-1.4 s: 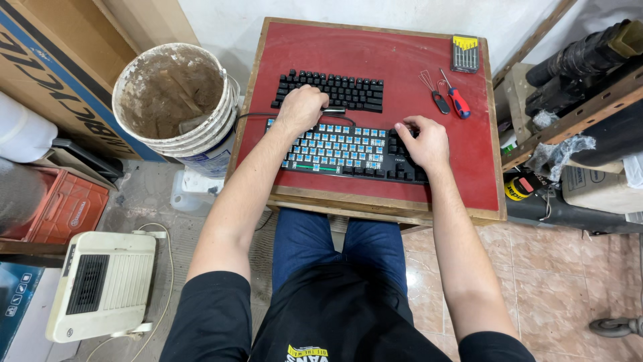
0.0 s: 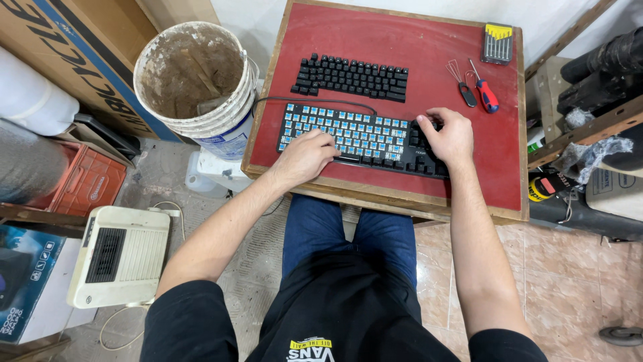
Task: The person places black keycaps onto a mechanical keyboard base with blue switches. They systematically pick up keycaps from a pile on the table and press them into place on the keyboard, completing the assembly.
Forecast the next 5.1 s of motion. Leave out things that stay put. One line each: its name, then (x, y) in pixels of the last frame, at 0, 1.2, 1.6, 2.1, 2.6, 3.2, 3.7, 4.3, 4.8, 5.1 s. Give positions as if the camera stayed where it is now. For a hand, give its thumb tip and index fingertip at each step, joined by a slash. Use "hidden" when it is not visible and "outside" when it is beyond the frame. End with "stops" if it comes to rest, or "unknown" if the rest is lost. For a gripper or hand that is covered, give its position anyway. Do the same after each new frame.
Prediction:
small black modifier keycap: hidden (310, 109) (298, 152) stops
long black shift keycap: (395, 98) (395, 98) (395, 98) (395, 98) (396, 104) (392, 144) (394, 156) stops
small black modifier keycap: hidden hidden (299, 92) (299, 92) (299, 92) (299, 92) (300, 93) (282, 148) stops
left hand: (332, 158)/(335, 157) (312, 114)/(314, 109) (299, 154)/(301, 152) (301, 155)/(301, 153) (302, 156)/(301, 155) (292, 93)/(291, 93) (302, 96)/(296, 96) (283, 152)/(284, 148) stops
right hand: (419, 118)/(427, 112) (420, 118)/(428, 113) (419, 120)/(426, 114) (422, 115)/(426, 111) (405, 109)/(404, 104) (403, 152)/(400, 147) (405, 161)/(405, 160) stops

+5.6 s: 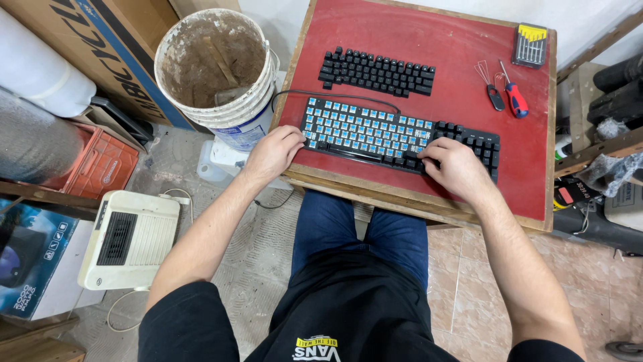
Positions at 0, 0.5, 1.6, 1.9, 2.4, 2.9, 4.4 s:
wide black enter keycap: (423, 90) (423, 90) (426, 89) (428, 93) (419, 107) (419, 148) (417, 150)
wide black keycap: (325, 77) (325, 77) (325, 77) (327, 90) (310, 117) (310, 138) (305, 133)
left hand: (303, 143)/(303, 141) (304, 145)/(302, 143) (324, 83)/(324, 85) (327, 94)/(328, 88) (313, 125)/(312, 120) (310, 147)/(309, 144) (315, 81)/(312, 83)
right hand: (426, 161)/(423, 159) (426, 161)/(423, 160) (428, 105)/(428, 91) (428, 107)/(430, 94) (425, 113)/(427, 107) (424, 150)/(421, 147) (417, 108)/(417, 106)

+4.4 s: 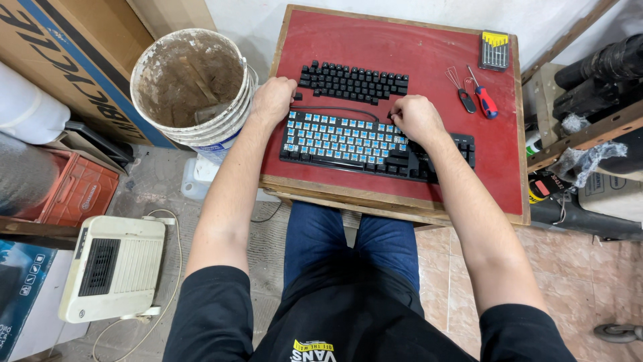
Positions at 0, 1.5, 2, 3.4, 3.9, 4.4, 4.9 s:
black keycap: (297, 97) (294, 150) stops
black keycap: (393, 117) (382, 161) stops
black keycap: hidden hidden hidden (307, 114) (302, 149) (304, 153) (304, 156)
black keycap: hidden (401, 93) (401, 93) (404, 115) (405, 148) stops
left hand: (295, 96)/(293, 98) (281, 153)/(293, 149) (284, 151)/(288, 151) (308, 117)/(307, 114) (304, 155)/(303, 153) (300, 157)/(303, 156) (298, 156)/(303, 154)
right hand: (395, 117)/(395, 114) (392, 164)/(385, 164) (392, 162)/(383, 162) (409, 123)/(410, 115) (411, 153)/(409, 150) (414, 148)/(408, 147) (412, 104)/(406, 98)

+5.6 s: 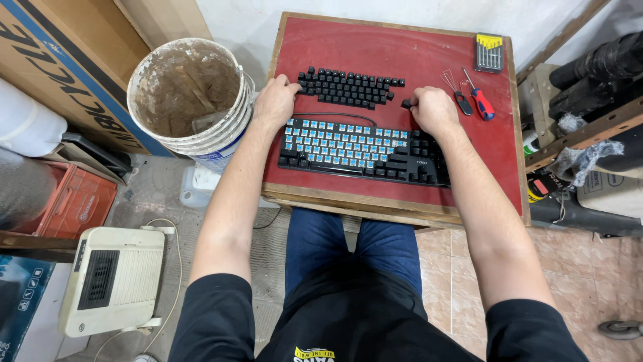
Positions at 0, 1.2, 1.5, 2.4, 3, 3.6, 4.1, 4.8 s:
black keycap: (407, 104) (401, 138) (399, 141) (397, 140) hidden hidden hidden hidden
black keycap: (298, 89) (288, 144) (285, 145) (287, 142) (287, 142) hidden hidden hidden
black keycap: hidden (399, 83) (399, 83) (408, 99) (403, 128) (403, 128) (403, 130) hidden
black keycap: hidden (301, 81) (301, 81) (301, 81) (301, 84) (289, 118) (289, 139) (289, 139)
black keycap: hidden hidden hidden (391, 78) (391, 78) (391, 78) (391, 79) (396, 123)
left hand: (293, 96)/(299, 91) (284, 146)/(287, 147) (278, 146)/(286, 145) (301, 65)/(289, 77) (296, 88)/(298, 84) (288, 119)/(291, 114) (287, 135)/(288, 134) (277, 137)/(290, 133)
right hand: (413, 109)/(415, 104) (409, 143)/(405, 143) (411, 136)/(404, 142) (410, 100)/(409, 97) (408, 130)/(407, 127) (408, 123)/(405, 117) (403, 88)/(393, 80) (401, 122)/(397, 118)

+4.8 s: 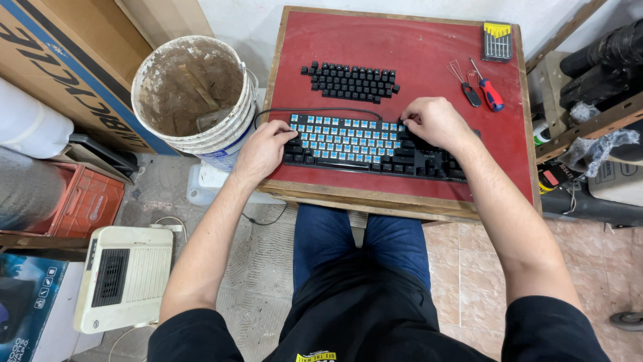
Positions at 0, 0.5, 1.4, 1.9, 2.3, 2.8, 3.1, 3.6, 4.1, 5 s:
black keycap: (304, 70) (304, 70) (297, 84) (297, 121) (296, 125) (295, 122) (296, 123) (296, 121) hidden hidden
black keycap: (396, 88) (396, 88) (396, 88) (402, 86) (396, 123) (396, 123) (397, 123) (397, 123) hidden hidden
black keycap: hidden hidden hidden hidden (399, 84) (399, 84) (398, 83) (409, 68) (391, 102) (386, 117)
black keycap: hidden hidden hidden hidden (317, 61) (317, 61) (317, 61) (317, 61) (310, 79) (297, 110)
left hand: (282, 140)/(295, 135) (287, 91)/(295, 84) (297, 87)/(295, 83) (291, 123)/(296, 118) (292, 125)/(295, 122) (283, 127)/(297, 120) (284, 127)/(297, 124) (298, 69)/(308, 63) (281, 64)/(291, 56) (295, 114)/(300, 108)
right hand: (409, 121)/(404, 117) (410, 127)/(404, 126) (413, 82)/(401, 73) (409, 89)/(410, 84) (398, 125)/(396, 121) (401, 123)/(398, 122) (405, 84)/(398, 79) (413, 70)/(410, 68) (397, 104)/(394, 101) (389, 121)/(387, 116)

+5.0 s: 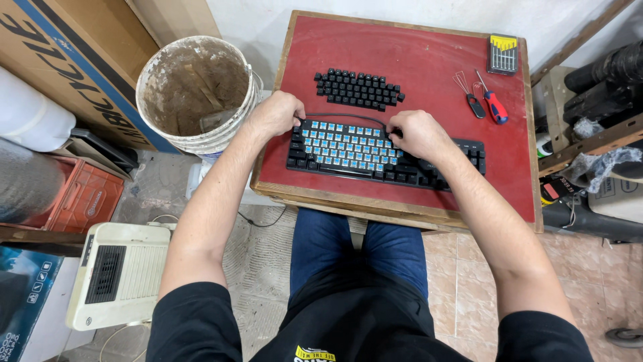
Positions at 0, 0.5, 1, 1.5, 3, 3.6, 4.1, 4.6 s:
black keycap: (332, 71) (332, 71) (333, 69) hidden (313, 119) stops
black keycap: (382, 79) (382, 79) (386, 77) (386, 78) (375, 127) stops
left hand: (298, 125)/(304, 119) (300, 114)/(304, 108) (322, 68)/(329, 69) (325, 62)/(325, 62) (320, 105)/(323, 101) (329, 65)/(332, 68) (339, 71)/(337, 71) (336, 64)/(340, 58)
right hand: (393, 137)/(391, 132) (394, 115)/(391, 114) (400, 81)/(387, 77) (389, 80)/(389, 77) (381, 113)/(376, 102) (386, 70)/(380, 68) (379, 71)/(377, 67) (368, 87)/(364, 77)

